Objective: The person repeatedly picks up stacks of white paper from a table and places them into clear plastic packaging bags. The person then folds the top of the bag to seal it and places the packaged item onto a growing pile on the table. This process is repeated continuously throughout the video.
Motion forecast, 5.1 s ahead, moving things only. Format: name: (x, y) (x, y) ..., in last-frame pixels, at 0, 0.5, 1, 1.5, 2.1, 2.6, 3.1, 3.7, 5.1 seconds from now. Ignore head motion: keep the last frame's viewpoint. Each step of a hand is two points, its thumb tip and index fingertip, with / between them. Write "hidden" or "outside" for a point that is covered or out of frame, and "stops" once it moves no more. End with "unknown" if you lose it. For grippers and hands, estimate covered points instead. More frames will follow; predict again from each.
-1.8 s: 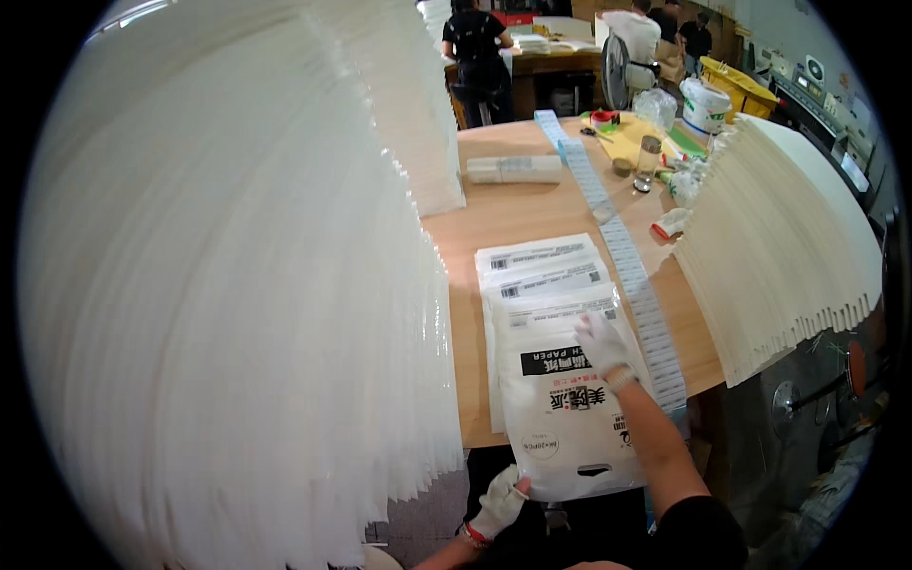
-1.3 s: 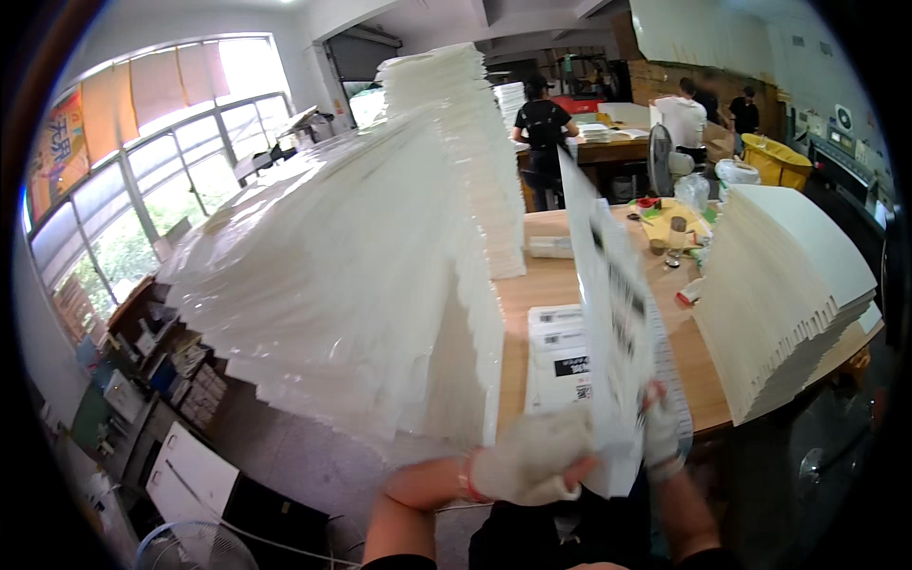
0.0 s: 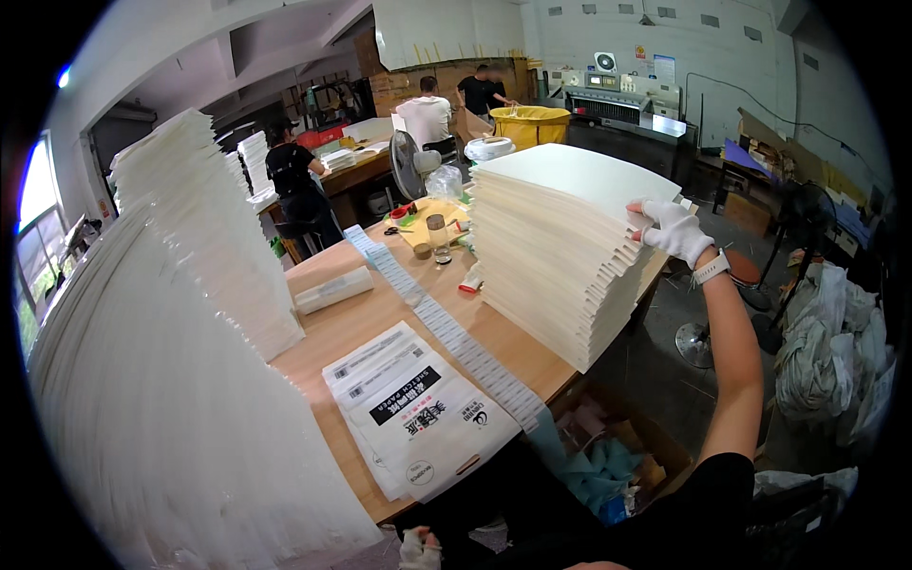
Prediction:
printed plastic sketch paper bag: (425, 415) (425, 415) (425, 415) (421, 419) (413, 410) (410, 411) (400, 382) (429, 387) (435, 437)
bundle of white paper sheets: (577, 174) (575, 184) (574, 311) (585, 370) (543, 404) (505, 442) (483, 419) (459, 397) (435, 437)
left hand: (428, 536)/(427, 529) (580, 354)/(583, 341) (552, 420)/(540, 378) (493, 464)/(466, 442) (458, 451)/(451, 452) (436, 425)/(433, 430) (453, 390)/(446, 388) (484, 418)/(480, 409) (450, 524)/(439, 524)
right hand: (636, 230)/(631, 204) (636, 241)/(640, 237) (648, 347)/(639, 342) (592, 430)/(594, 411) (578, 453)/(579, 438) (557, 476)/(556, 462) (484, 440)/(490, 431) (470, 427)/(466, 406) (482, 498)/(470, 482)

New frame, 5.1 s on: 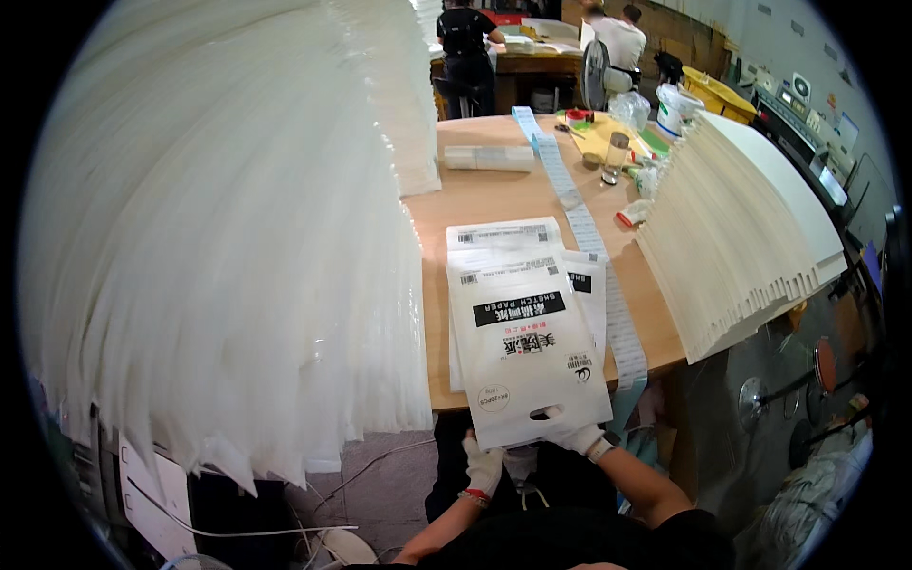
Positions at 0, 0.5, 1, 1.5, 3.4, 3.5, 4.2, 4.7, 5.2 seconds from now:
printed plastic sketch paper bag: (530, 346) (526, 360) (523, 354) (523, 354) (532, 293) (530, 290) (99, 133) hidden hidden
bundle of white paper sheets: (530, 346) (526, 360) (523, 354) (523, 354) (532, 293) (530, 290) (99, 133) hidden hidden
small barcode sticker: hidden hidden (643, 364) (537, 314) hidden hidden hidden hidden hidden
left hand: (494, 439)/(482, 433) (496, 459)/(494, 441) (623, 358)/(619, 365) (562, 404)/(559, 395) (552, 436)/(542, 426) (551, 463)/(537, 456) unknown
right hand: (543, 430)/(543, 409) (645, 378)/(650, 385) (656, 369)/(651, 363) (551, 311)/(547, 309) (578, 351)/(570, 342) (576, 342)/(567, 335) outside/(200, 8) (809, 252)/(810, 230) (827, 238)/(830, 236)

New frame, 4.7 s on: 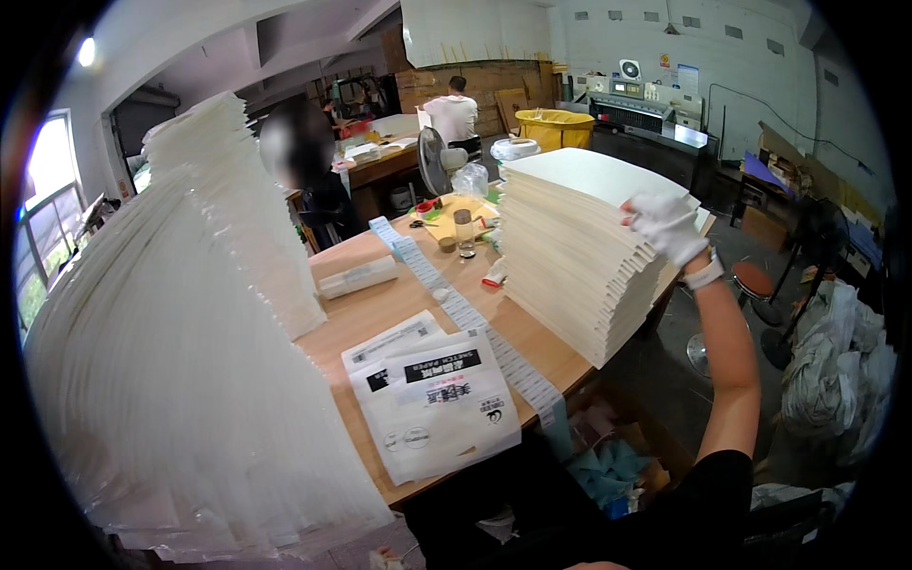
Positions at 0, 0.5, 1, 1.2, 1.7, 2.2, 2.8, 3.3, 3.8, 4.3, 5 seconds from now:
printed plastic sketch paper bag: (452, 399) (452, 399) (452, 399) (452, 399) (440, 402) (443, 397) (441, 398) (443, 351) (445, 411) (452, 424) (452, 420)
bundle of white paper sheets: (591, 178) (594, 172) (594, 306) (584, 343) (581, 381) (524, 446) (507, 429) (495, 396) (471, 418) (457, 421) (454, 420)
left hand: (394, 552)/(392, 547) (569, 386)/(567, 383) (559, 379)/(553, 352) (566, 465)/(544, 428) (465, 449)/(461, 446) (467, 423)/(467, 419) (447, 381)/(449, 381) (454, 424)/(430, 410) (503, 497)/(497, 494) (493, 489)/(489, 485) (491, 505)/(492, 503)
right hand: (630, 225)/(624, 207) (648, 200)/(650, 196) (673, 327)/(666, 333) (582, 432)/(578, 405) (590, 427)/(592, 408) (570, 472)/(580, 463) (553, 464)/(558, 450) (512, 422)/(517, 414) (499, 436)/(501, 422) (494, 480)/(487, 471) (492, 469)/(483, 458)

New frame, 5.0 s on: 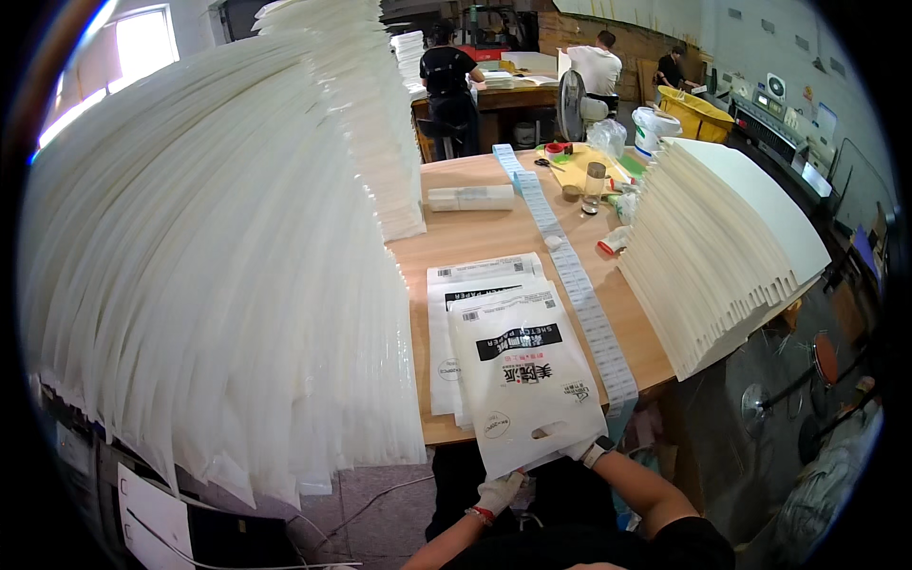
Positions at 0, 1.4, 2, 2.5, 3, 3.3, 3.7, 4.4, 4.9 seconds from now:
printed plastic sketch paper bag: (527, 378) (521, 393) (521, 393) (520, 401) (520, 400) (516, 399) (522, 393) hidden hidden
bundle of white paper sheets: (527, 378) (521, 393) (521, 393) (520, 401) (520, 400) (516, 399) (522, 393) hidden hidden
small barcode sticker: hidden (624, 405) (498, 343) (463, 337) (462, 337) (457, 331) hidden hidden hidden
left hand: (522, 475)/(523, 472) (618, 402)/(616, 404) (484, 468)/(488, 444) (398, 508)/(388, 474) (420, 505)/(405, 464) (481, 480)/(456, 472) (500, 442)/(509, 430) unknown
right hand: (542, 441)/(538, 426) (635, 411)/(635, 405) (507, 336)/(505, 342) (468, 329)/(470, 332) (465, 332)/(468, 333) (462, 336)/(478, 308) (583, 409)/(590, 401) unknown

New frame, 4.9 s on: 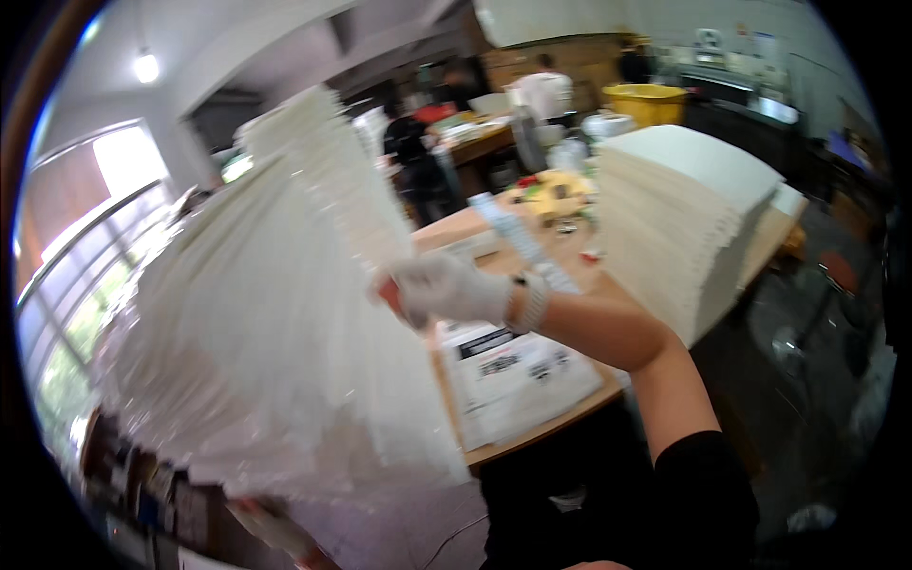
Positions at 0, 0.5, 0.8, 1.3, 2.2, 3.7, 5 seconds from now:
printed plastic sketch paper bag: (516, 373) (516, 373) (516, 373) (516, 373) (516, 357) (565, 327) (545, 392)
bundle of white paper sheets: (695, 160) (697, 153) (695, 147) (715, 262) (649, 353) (581, 347) (546, 393)
left hand: (244, 499)/(244, 488) (509, 476)/(509, 470) (597, 392)/(594, 391) (688, 296)/(684, 287) (541, 392)/(536, 395) (554, 428)/(539, 412) (528, 484)/(521, 478)
right hand: (395, 297)/(381, 298) (742, 211)/(740, 189) (742, 176)/(744, 173) (790, 259)/(789, 252) (662, 404)/(663, 385) (593, 376)/(600, 360) (617, 465)/(614, 452)

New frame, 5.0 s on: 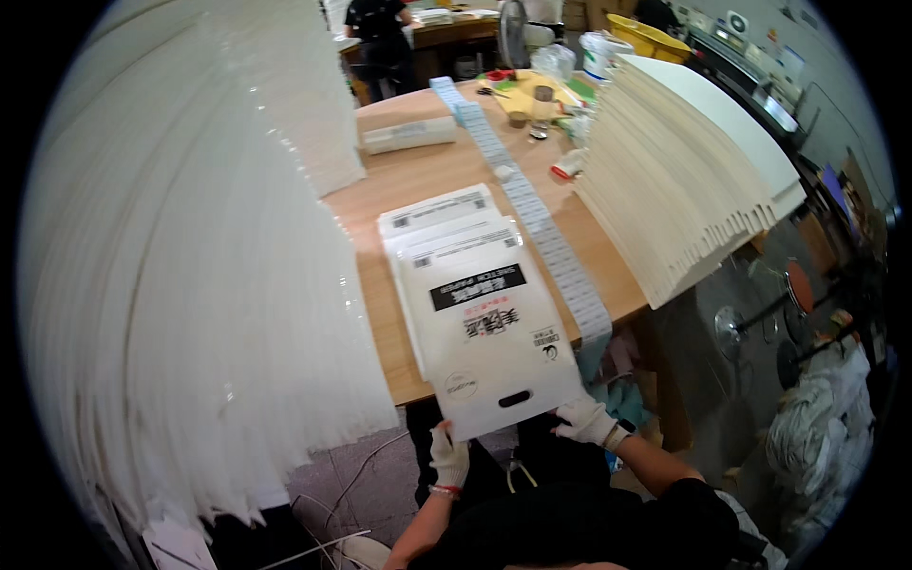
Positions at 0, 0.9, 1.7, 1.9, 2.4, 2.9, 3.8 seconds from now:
printed plastic sketch paper bag: (489, 328) (494, 332) (494, 332) (489, 341) (493, 341) (492, 341) (477, 250)
bundle of white paper sheets: (489, 328) (494, 332) (494, 332) (489, 341) (493, 341) (492, 341) (477, 250)
small barcode sticker: hidden (600, 316) (480, 282) (432, 274) (430, 275) (428, 276) hidden
left hand: (456, 431)/(449, 422) (580, 311)/(573, 319) (538, 374)/(532, 362) (457, 442)/(446, 430) (441, 451)/(435, 441) (457, 443)/(448, 439) (515, 489)/(503, 475)
right hand: (556, 429)/(554, 413) (616, 314)/(612, 311) (491, 275)/(489, 277) (441, 270)/(441, 272) (435, 269)/(435, 272) (431, 270)/(435, 271) (536, 301)/(524, 288)

